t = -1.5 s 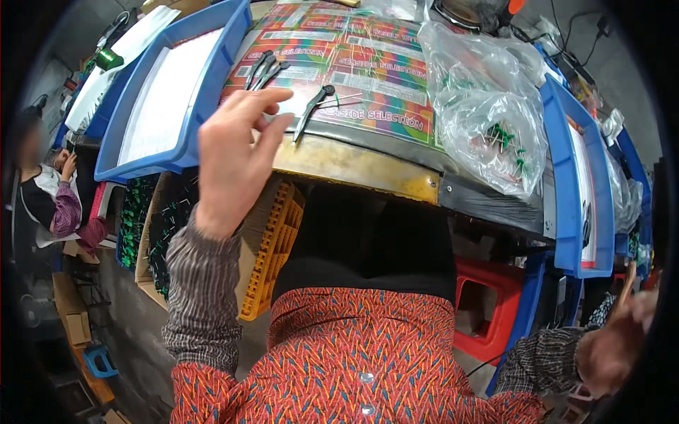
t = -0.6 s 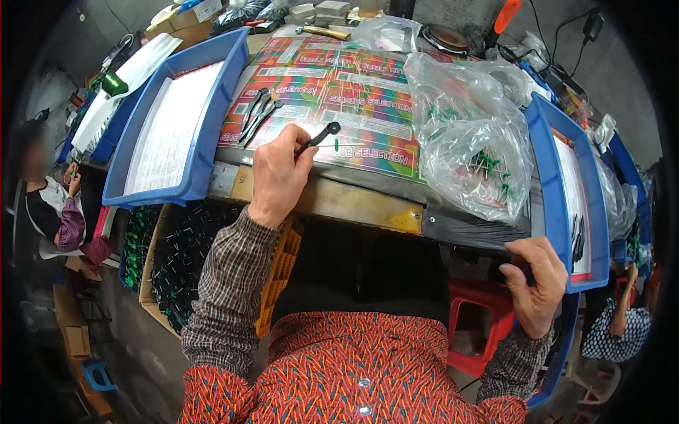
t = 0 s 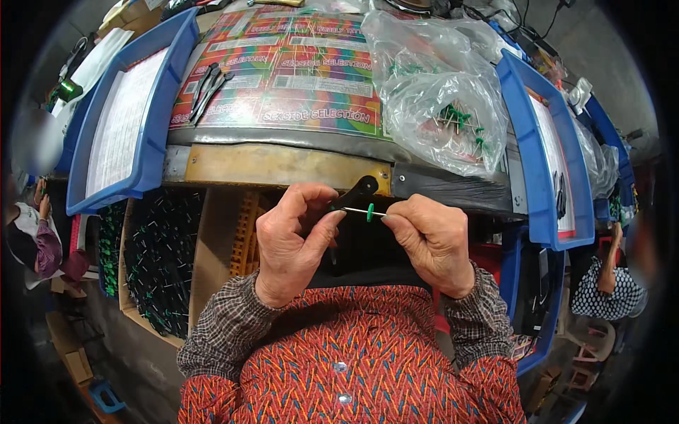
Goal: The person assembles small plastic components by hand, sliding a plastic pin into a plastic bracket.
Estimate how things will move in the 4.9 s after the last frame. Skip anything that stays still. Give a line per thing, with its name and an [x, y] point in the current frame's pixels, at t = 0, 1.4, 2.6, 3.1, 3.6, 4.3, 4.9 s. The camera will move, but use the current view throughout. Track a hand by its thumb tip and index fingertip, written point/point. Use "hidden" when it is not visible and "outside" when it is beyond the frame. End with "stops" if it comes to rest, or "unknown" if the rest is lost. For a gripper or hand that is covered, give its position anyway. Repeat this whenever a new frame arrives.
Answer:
black plastic bracket arm: [348, 197] [346, 229] [342, 234] [332, 241] [332, 250] [353, 251] [358, 247]
metal pin with green disc: [370, 213] [371, 242] [372, 247] [363, 254] [361, 259] [369, 240] [370, 230]
black plastic bracket arm: hidden [564, 209] [582, 170] [489, 210] [456, 229] [428, 239] [420, 242]
left hand: [337, 213]/[333, 196] [370, 249]/[373, 236] [369, 254]/[371, 239] [361, 261]/[364, 246] [361, 271]/[363, 257] [377, 263]/[376, 249] [380, 255]/[380, 242]
right hand: [385, 223]/[390, 216] [569, 186]/[569, 185] [580, 175]/[582, 170] [489, 221]/[486, 216] [449, 243]/[446, 229] [421, 252]/[419, 237] [409, 250]/[411, 239]

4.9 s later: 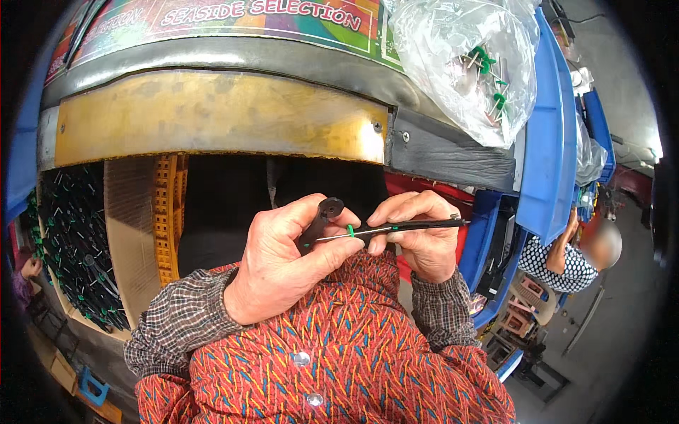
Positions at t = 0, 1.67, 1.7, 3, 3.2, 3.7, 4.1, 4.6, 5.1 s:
black plastic bracket arm: [317, 225] [326, 220] [326, 220] [328, 225] [330, 227] [338, 228] [341, 244] [345, 261] [325, 228]
metal pin with green disc: [350, 232] [355, 229] [355, 229] [355, 230] [355, 233] [355, 236] [371, 240] [370, 250] [349, 237]
black plastic bracket arm: [408, 226] [408, 225] [407, 225] [403, 227] [402, 229] [394, 227] [386, 223] [380, 247] [383, 236]
left hand: [352, 246]/[352, 222] [358, 241]/[358, 222] [358, 241]/[358, 223] [357, 241]/[352, 225] [356, 242]/[349, 225] [354, 246]/[352, 227] [344, 259]/[359, 242] [348, 263]/[358, 248] [346, 251]/[348, 229]
right hand: [391, 235]/[395, 219] [395, 234]/[396, 220] [394, 234]/[396, 220] [384, 233]/[390, 222] [382, 233]/[388, 222] [384, 233]/[383, 224] [380, 240]/[381, 234] [382, 254]/[379, 212] [386, 240]/[379, 212]

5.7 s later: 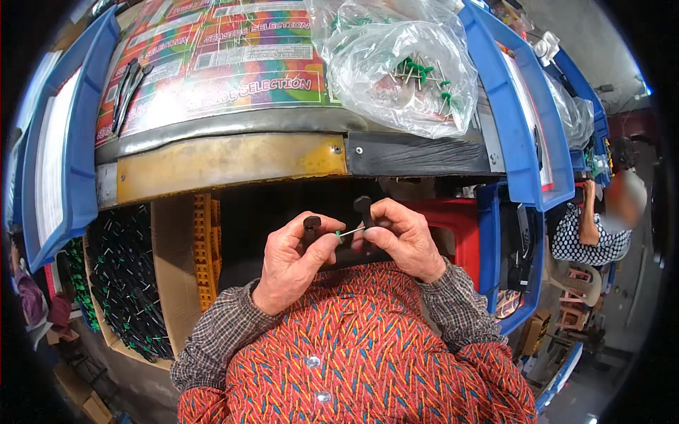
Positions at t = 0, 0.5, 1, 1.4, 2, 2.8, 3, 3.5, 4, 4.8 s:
black plastic bracket arm: [310, 232] [306, 228] [303, 237] [315, 243] [330, 266] [323, 267] [323, 265] [327, 264] [324, 261] [322, 234]
metal pin with green disc: [339, 236] [338, 227] [337, 232] [344, 232] [348, 235] [338, 241] [337, 242] [333, 248] [331, 251] [335, 233]
black plastic bracket arm: [366, 217] [355, 200] [350, 203] [357, 197] [358, 201] [345, 209] [344, 213] [339, 229] [338, 242] [340, 220]
left hand: [335, 240]/[339, 230] [329, 231]/[336, 195] [328, 229]/[332, 186] [342, 235]/[335, 178] [343, 233]/[337, 167] [322, 211]/[331, 183] [316, 208]/[329, 188] [298, 206]/[321, 212] [292, 207]/[326, 225] [313, 223]/[314, 207]
right hand: [366, 232]/[362, 223] [365, 215]/[358, 215] [336, 257]/[359, 202] [332, 277]/[371, 184] [347, 270]/[370, 195] [339, 270]/[353, 214] [338, 269]/[349, 217] [336, 270]/[343, 233] [333, 267]/[345, 248] [346, 238]/[342, 243]

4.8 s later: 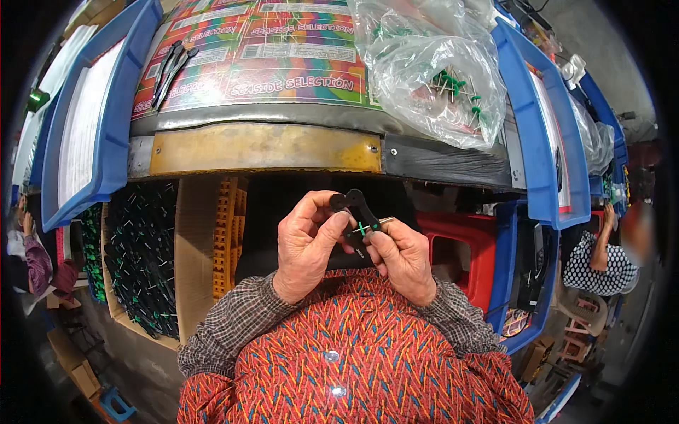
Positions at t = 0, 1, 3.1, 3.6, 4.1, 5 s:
black plastic bracket arm: [349, 228] [341, 238] [342, 242] [339, 242] stops
metal pin with green disc: [362, 229] [354, 231] [351, 238] [348, 237] [347, 235] [342, 237]
black plastic bracket arm: [368, 217] [361, 224] [356, 234] [353, 232] [352, 230] [348, 234]
right hand: [372, 235]/[367, 240] [364, 236]/[357, 246] [344, 242]/[346, 234] [344, 239]/[348, 238] [348, 245]/[350, 240] [341, 250]/[340, 234]

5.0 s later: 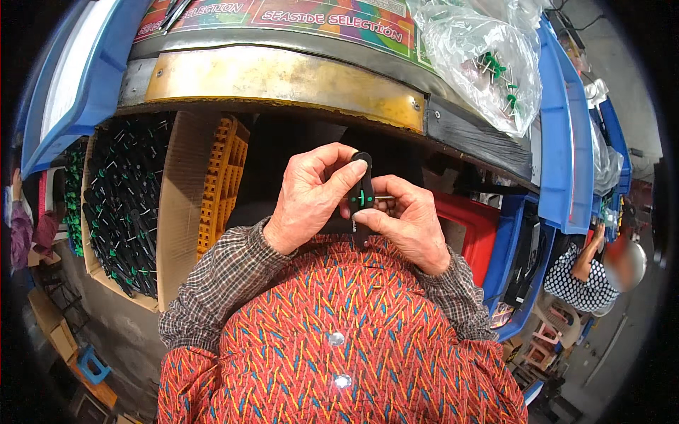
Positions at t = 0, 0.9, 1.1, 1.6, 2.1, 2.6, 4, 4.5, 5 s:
black plastic bracket arm: [354, 201] [342, 204] [326, 212] [124, 199] [102, 198] hidden hidden hidden hidden
metal pin with green disc: [362, 198] [348, 196] [335, 205] [128, 200] hidden hidden hidden hidden hidden
black plastic bracket arm: [369, 196] [353, 188] [340, 195] [128, 194] [106, 195] hidden hidden hidden hidden
left hand: [362, 165]/[367, 168] [348, 169]/[353, 167] [329, 177]/[333, 177] [112, 188]/[114, 181] [91, 182]/[86, 177] [90, 191]/[84, 184] [141, 90]/[138, 65] [198, 4]/[188, 4] [201, 3]/outside
right hand: [358, 213]/[358, 195] [349, 202]/[348, 198] [343, 209]/[344, 197] [345, 204]/[341, 199] [340, 204]/[338, 200] [340, 202]/[336, 197] [367, 196]/[366, 184] [435, 189]/[439, 172] [513, 125]/[517, 118]

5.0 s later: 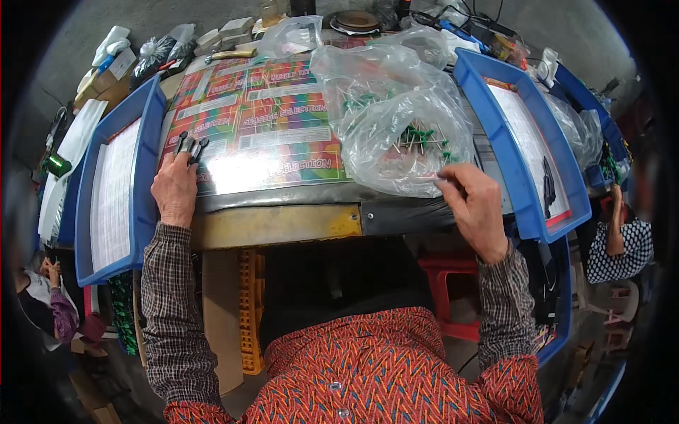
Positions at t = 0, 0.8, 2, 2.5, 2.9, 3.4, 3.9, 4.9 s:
black plastic bracket arm: [196, 155] [215, 158] [314, 244] [306, 259] stops
metal pin with green disc: hidden [421, 150] [366, 249] [336, 270] stops
left hand: [194, 166]/[187, 157] [210, 167]/[207, 158] [316, 260]/[314, 255] [313, 274]/[314, 273] stops
right hand: [442, 185]/[445, 176] [425, 154]/[431, 145] [365, 258]/[373, 243] [351, 268]/[358, 265] [352, 269]/[357, 273] stops

